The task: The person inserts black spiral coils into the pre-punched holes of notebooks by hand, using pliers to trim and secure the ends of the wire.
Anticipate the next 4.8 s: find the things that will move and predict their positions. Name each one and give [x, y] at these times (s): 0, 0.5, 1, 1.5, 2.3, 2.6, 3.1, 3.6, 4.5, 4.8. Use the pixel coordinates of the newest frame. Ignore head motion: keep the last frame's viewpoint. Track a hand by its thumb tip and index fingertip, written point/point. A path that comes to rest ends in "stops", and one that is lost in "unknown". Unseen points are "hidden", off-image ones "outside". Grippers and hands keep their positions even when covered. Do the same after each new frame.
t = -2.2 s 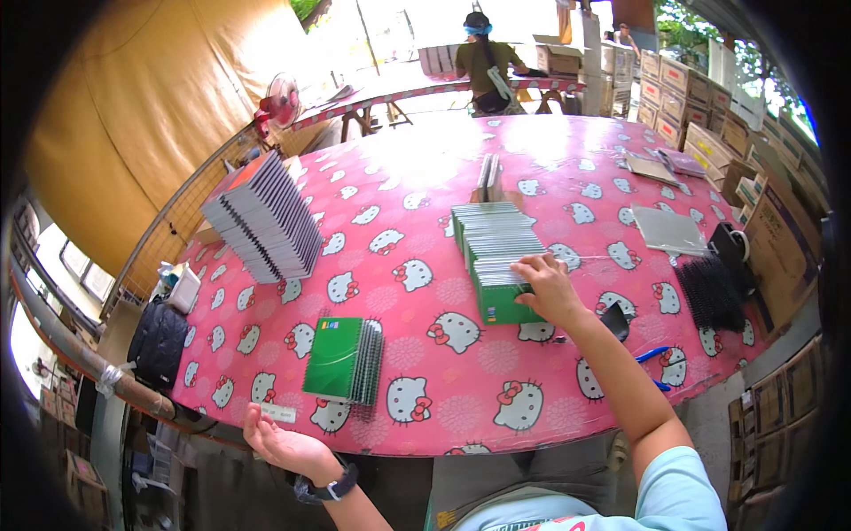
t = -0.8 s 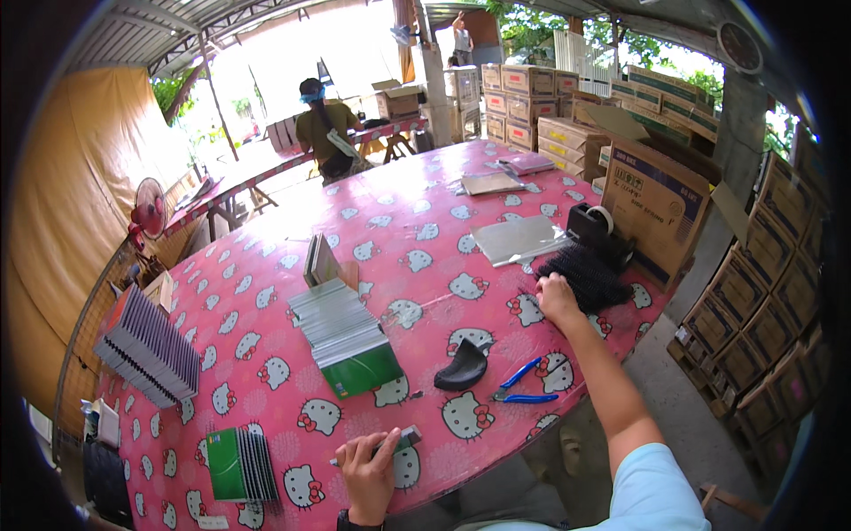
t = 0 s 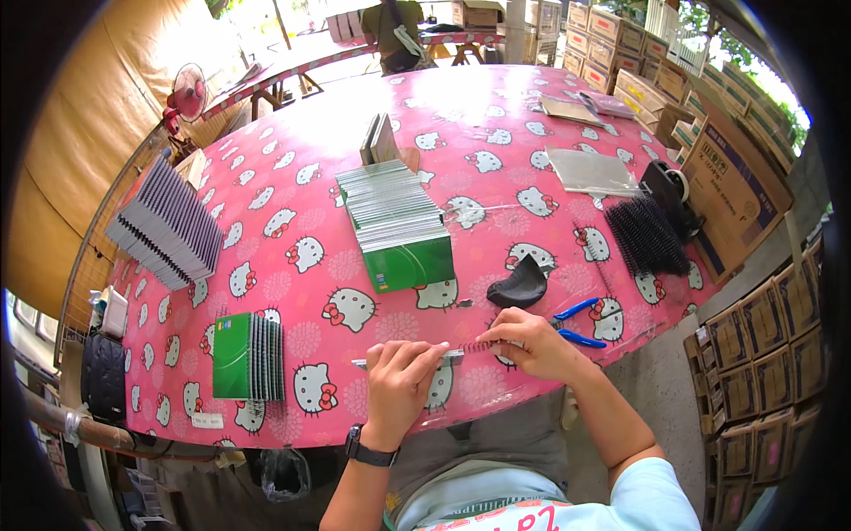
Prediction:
green notebook: [407, 360] [407, 364] [399, 363] [402, 368] [404, 376] [405, 373] [408, 372] [410, 375] [427, 375] [412, 370]
black rubber pad: [519, 284] [519, 284] [519, 284] [519, 284] [510, 295] [480, 376] [462, 362] [453, 351] [418, 346] [506, 282]
black spiral coil: [481, 346] [487, 328] [475, 348] [472, 366] [497, 380] [486, 387] [470, 382] [457, 381] [422, 364] [410, 362]
left hand: [440, 360]/[444, 346] [442, 365]/[440, 335] [441, 361]/[441, 340] [447, 370]/[447, 359] [459, 382]/[450, 367] [436, 380]/[424, 369] [435, 379]/[423, 363] [420, 371]/[382, 327] [398, 367]/[391, 351] [411, 364]/[402, 349]
right hand: [495, 350]/[482, 338] [492, 344]/[479, 315] [469, 358]/[464, 336] [471, 363]/[461, 353] [501, 316]/[505, 284] [492, 372]/[468, 360] [467, 362]/[452, 349] [450, 363]/[438, 348] [442, 353]/[425, 333] [424, 367]/[410, 340]

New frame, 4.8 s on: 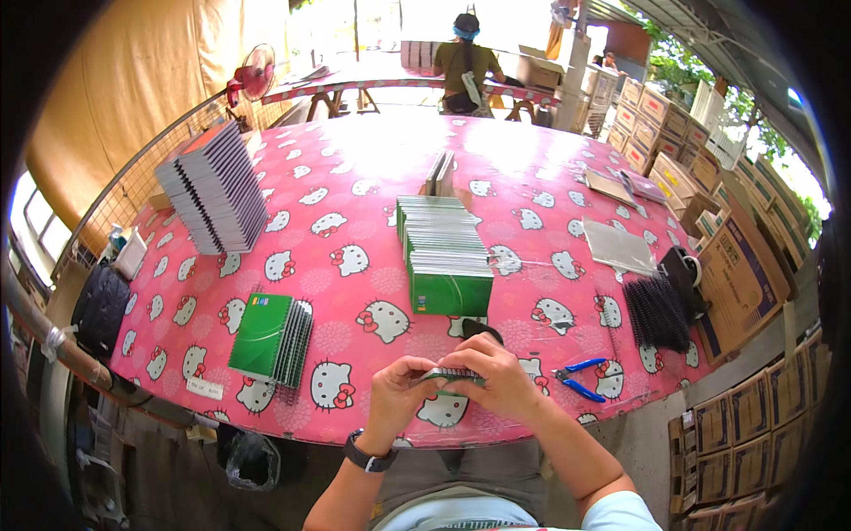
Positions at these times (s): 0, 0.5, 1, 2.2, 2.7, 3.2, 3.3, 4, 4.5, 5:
green notebook: [449, 382] [443, 386] [432, 390] [261, 329] stops
green notebook: [451, 295] [451, 295] [451, 295] [451, 290] [441, 357] [446, 357] [447, 356] [443, 362] [439, 366] [438, 367]
black rubber pad: [481, 332] [481, 332] [481, 332] [481, 332] [481, 332] [481, 332] [481, 332] [481, 332] [481, 332] [531, 337]
black spiral coil: [452, 374] [442, 372] [423, 379] [283, 334] stops
black spiral coil: hidden hidden hidden hidden hidden [625, 295] [598, 307] [511, 364] [508, 346] [497, 388]
left hand: [439, 381]/[435, 366] [440, 379]/[432, 366] [436, 381]/[420, 366] [353, 344]/[335, 323] [437, 374]/[459, 350] [446, 365]/[463, 346] [449, 364]/[459, 347] [461, 371]/[465, 362] [474, 385]/[475, 364] [464, 381]/[468, 371]
right hand: [453, 385]/[448, 358] [444, 381]/[446, 362] [437, 386]/[432, 368] [468, 281]/[468, 274] [545, 319]/[546, 309] [607, 307]/[609, 301] [590, 313]/[588, 299] [507, 364]/[498, 357] [505, 358]/[505, 332] [506, 356]/[509, 332]

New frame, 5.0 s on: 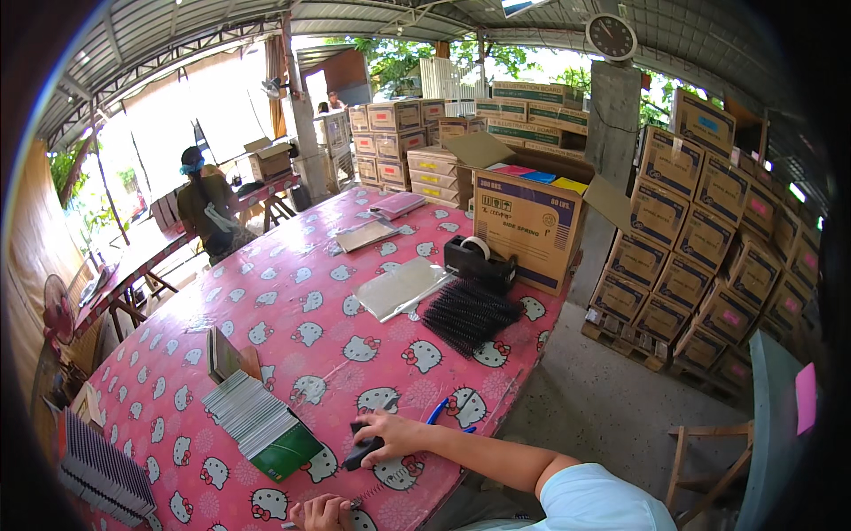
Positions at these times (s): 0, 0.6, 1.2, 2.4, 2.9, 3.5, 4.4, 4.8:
green notebook: [323, 515] [324, 513] [319, 512] [342, 518] [337, 529] [356, 519] [324, 528] outside
black rubber pad: [362, 446] [349, 480] [334, 500] [356, 485] [360, 505] [345, 479] hidden hidden
black spiral coil: [378, 494] [368, 497] [379, 514] [418, 477] [409, 505] [365, 509] [330, 517] [325, 529]
left hand: [350, 509]/[345, 500] [335, 517]/[327, 514] [341, 518]/[275, 503] [342, 522]/[320, 513] outside/[333, 528] [353, 524]/[339, 519] [333, 525]/[322, 519] [329, 528]/[316, 525]
right hand: [368, 462]/[357, 440] [350, 484]/[344, 484] [353, 482]/[340, 493] [379, 458]/[361, 478] [385, 499]/[371, 494] [360, 506]/[338, 487] [328, 528]/[316, 514] outside/[315, 523]

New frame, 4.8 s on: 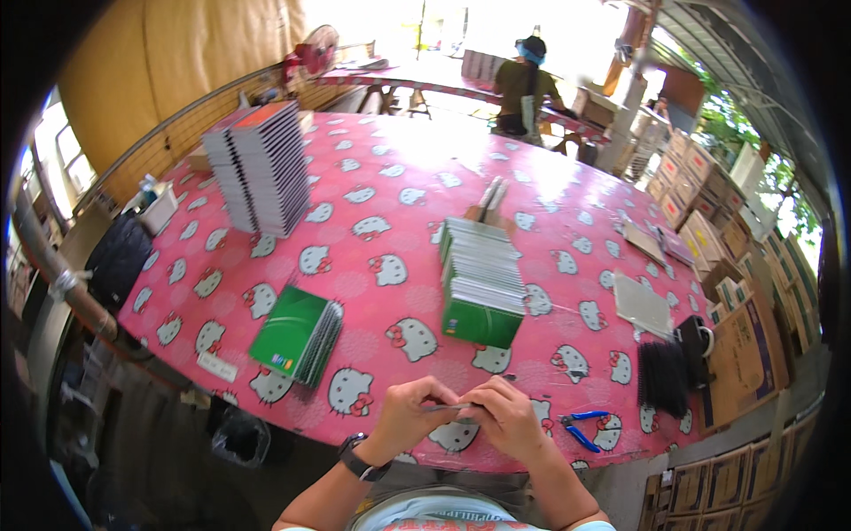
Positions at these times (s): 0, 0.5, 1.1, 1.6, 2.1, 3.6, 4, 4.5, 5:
green notebook: [448, 409] [281, 348] [302, 318] [288, 325] stops
green notebook: [480, 325] [480, 325] [480, 325] [478, 319] [465, 360] [470, 389] [463, 387] stops
black rubber pad: hidden [505, 421] [537, 404] [551, 389] stops
black spiral coil: [448, 406] [293, 340] [322, 333] [313, 334] stops
black spiral coil: hidden hidden hidden hidden hidden [625, 361] [529, 392] [518, 399] [517, 400]
left hand: [457, 411]/[451, 398] [266, 282]/[272, 282] [322, 351]/[287, 286] [426, 356]/[421, 307] [444, 365]/[433, 321] [468, 395]/[486, 383] stops
right hand: [460, 413]/[467, 400] [477, 386]/[488, 348] [525, 385]/[529, 363] [501, 324]/[506, 314] [488, 369]/[491, 357] [611, 363]/[612, 348] [517, 400]/[516, 384] [504, 404]/[500, 391] [510, 400]/[505, 386]

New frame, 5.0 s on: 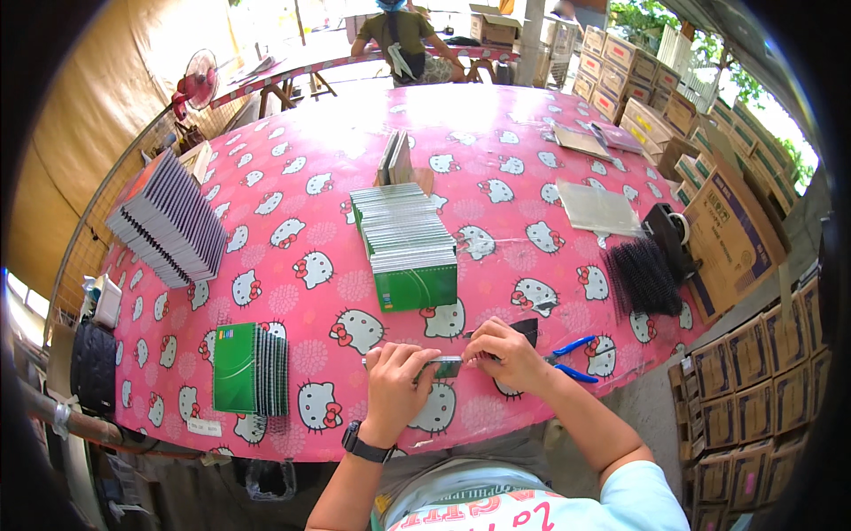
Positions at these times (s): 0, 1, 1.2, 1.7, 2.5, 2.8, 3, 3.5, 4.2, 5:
green notebook: [416, 366] [410, 381] [412, 383] [417, 381] [432, 378] [443, 381] [443, 381] [435, 381] [395, 394] [243, 360]
black rubber pad: [523, 333] [502, 340] [502, 339] [467, 371] [452, 358] [451, 351] [456, 346] [486, 328] stops
black spiral coil: [481, 358] [481, 390] [483, 395] [499, 398] [447, 377] [444, 375] [444, 376] [438, 368] [392, 391] [270, 355]
left hand: [433, 367]/[436, 354] [462, 392]/[453, 380] [462, 385]/[453, 374] [437, 389]/[424, 378] [426, 379]/[407, 366] [429, 381]/[411, 371] [428, 384]/[411, 374] [442, 381]/[423, 372] [412, 399]/[392, 385] [223, 383]/[216, 381]
right hand: [475, 360]/[462, 350] [491, 365]/[507, 325] [492, 362]/[502, 330] [491, 387]/[472, 372] [470, 358]/[461, 355] [462, 354]/[455, 344] [468, 350]/[462, 338] [434, 383]/[433, 356] [405, 399]/[402, 382] [431, 267]/[427, 250]

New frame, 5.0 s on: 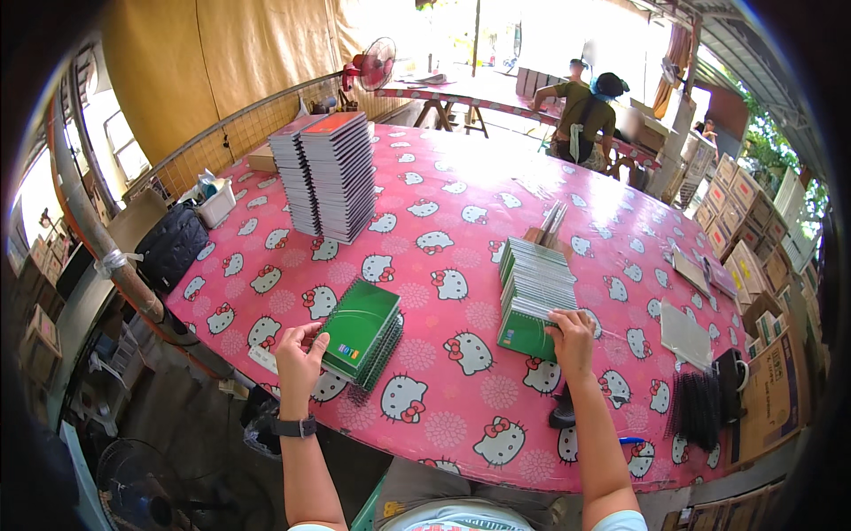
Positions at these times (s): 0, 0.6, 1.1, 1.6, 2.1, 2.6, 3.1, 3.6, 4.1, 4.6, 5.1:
green notebook: [531, 336] [516, 401] [505, 399] [498, 401] [503, 404] [504, 403] [505, 399] [494, 404] [495, 413] [499, 415] [490, 403]
black rubber pad: [562, 410] [562, 410] [562, 410] [562, 410] [562, 410] [562, 410] [562, 410] [562, 407] [558, 422] [537, 407] [533, 407]
black spiral coil: hidden hidden [673, 391] [615, 389] [564, 417] [559, 423] [557, 415] [551, 432] [549, 445] [541, 440] [522, 421]
left hand: [323, 335]/[314, 330] [515, 401]/[536, 383] [507, 407]/[530, 396] [508, 410]/[527, 401] [512, 420]/[532, 408] [515, 419]/[530, 414] [522, 410]/[536, 390] [534, 428]/[534, 413] [518, 426]/[511, 411] [514, 431]/[525, 383] [492, 401]/[464, 345]
right hand: [549, 330]/[553, 315] [523, 410]/[526, 391] [655, 396]/[668, 395] [604, 401]/[606, 381] [555, 421]/[552, 399] [552, 425]/[548, 410] [551, 420]/[556, 388] [549, 434]/[559, 392] [572, 436]/[553, 419] [544, 419]/[538, 404] [551, 418]/[531, 404]

